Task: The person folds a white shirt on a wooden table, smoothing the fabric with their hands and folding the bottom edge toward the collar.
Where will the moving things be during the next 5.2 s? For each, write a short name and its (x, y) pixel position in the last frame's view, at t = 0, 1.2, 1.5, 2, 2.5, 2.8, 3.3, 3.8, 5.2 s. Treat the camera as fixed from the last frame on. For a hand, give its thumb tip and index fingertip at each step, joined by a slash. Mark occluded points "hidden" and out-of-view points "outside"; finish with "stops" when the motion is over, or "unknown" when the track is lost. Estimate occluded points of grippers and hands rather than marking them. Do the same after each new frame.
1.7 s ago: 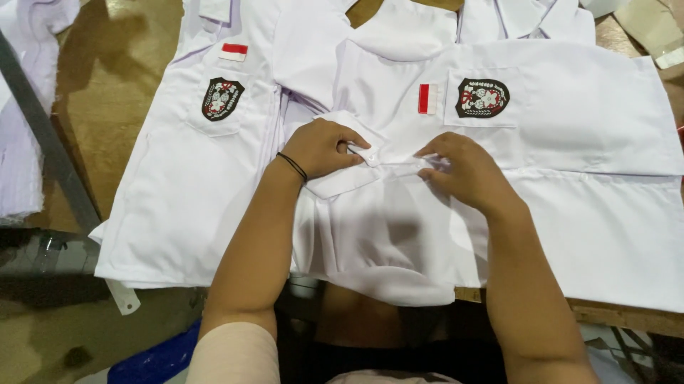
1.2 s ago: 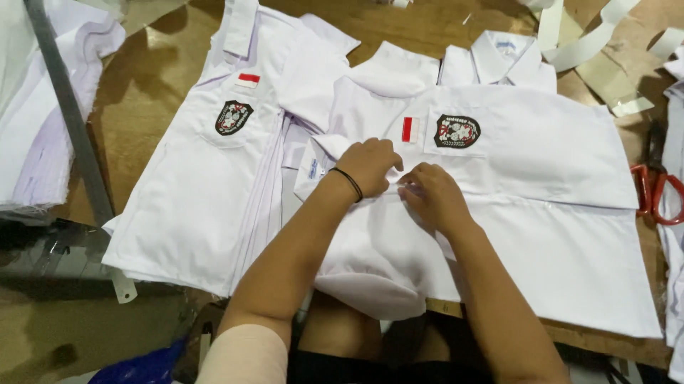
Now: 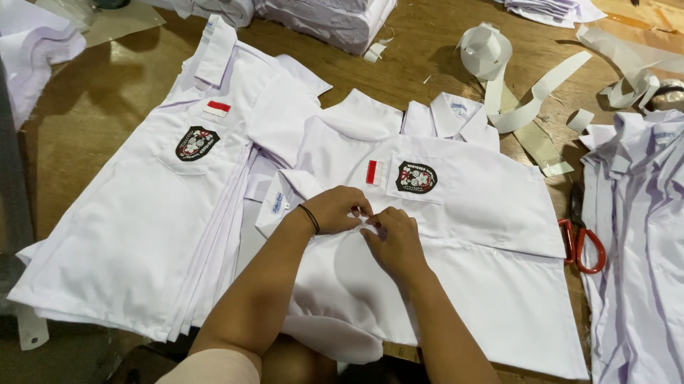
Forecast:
left hand: (359, 223)/(367, 217) (371, 207)/(364, 212) (371, 208)/(367, 214) (373, 213)/(370, 212) (374, 205)/(368, 212) (373, 215)/(368, 212) (371, 216)/(368, 213) stops
right hand: (366, 232)/(368, 226) (364, 228)/(371, 220) (362, 223)/(373, 220) (363, 221)/(373, 219) (367, 221)/(373, 217) (368, 222)/(374, 217) (370, 220)/(375, 218) (370, 220)/(376, 214) (368, 224)/(373, 221)

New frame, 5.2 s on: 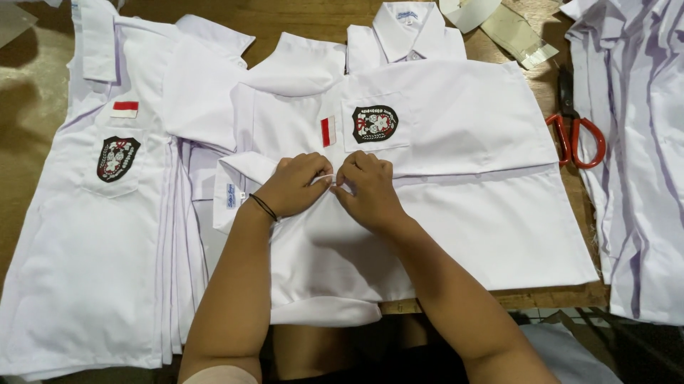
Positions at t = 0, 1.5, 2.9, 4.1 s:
white short-sleeved shirt with badge: (401, 179) (383, 177) stops

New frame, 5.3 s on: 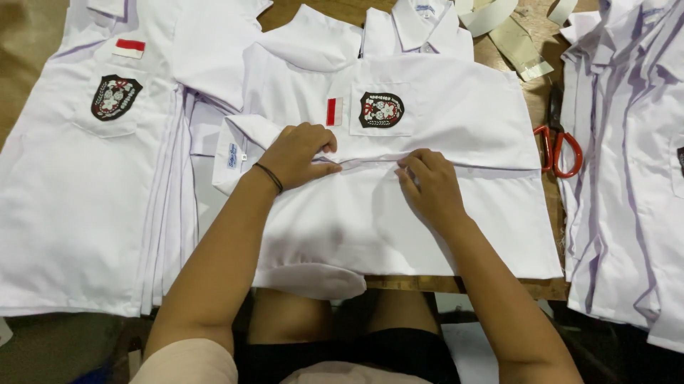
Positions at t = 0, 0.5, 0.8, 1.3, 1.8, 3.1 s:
left hand: (338, 169)/(333, 152) (256, 173)/(238, 166) (249, 171)/(234, 179) (264, 173)/(267, 146) (371, 168)/(371, 164) (373, 168)/(371, 164)
right hand: (398, 170)/(401, 167) (425, 165)/(433, 174) (428, 168)/(442, 175) (425, 174)/(436, 170) (375, 184)/(377, 176) (375, 176)/(375, 173)

